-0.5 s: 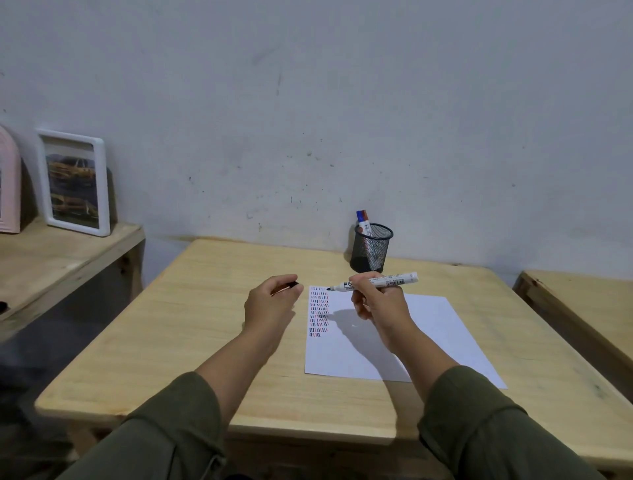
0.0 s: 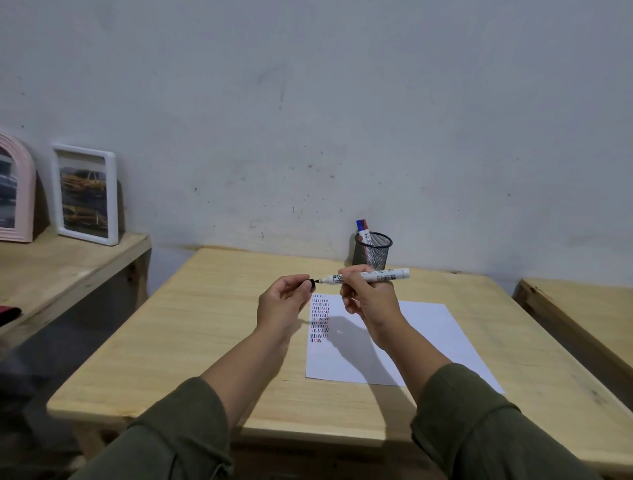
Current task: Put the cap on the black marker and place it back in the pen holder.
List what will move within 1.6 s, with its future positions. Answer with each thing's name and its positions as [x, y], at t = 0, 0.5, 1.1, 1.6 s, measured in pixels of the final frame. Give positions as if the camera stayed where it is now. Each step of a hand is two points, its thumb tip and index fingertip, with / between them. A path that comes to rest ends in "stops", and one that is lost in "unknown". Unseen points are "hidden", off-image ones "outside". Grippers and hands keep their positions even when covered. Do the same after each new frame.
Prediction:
white-barreled black marker: [366, 277] [364, 277] [361, 273] [372, 257]
black marker cap: [312, 283] [318, 288] [311, 271] [360, 217]
left hand: [310, 286]/[310, 278] [316, 276]/[322, 290] [316, 269]/[319, 262] [358, 226]/[356, 215]
right hand: [341, 275]/[341, 277] [336, 280]/[338, 284] [349, 266]/[336, 265] [371, 255]/[372, 242]

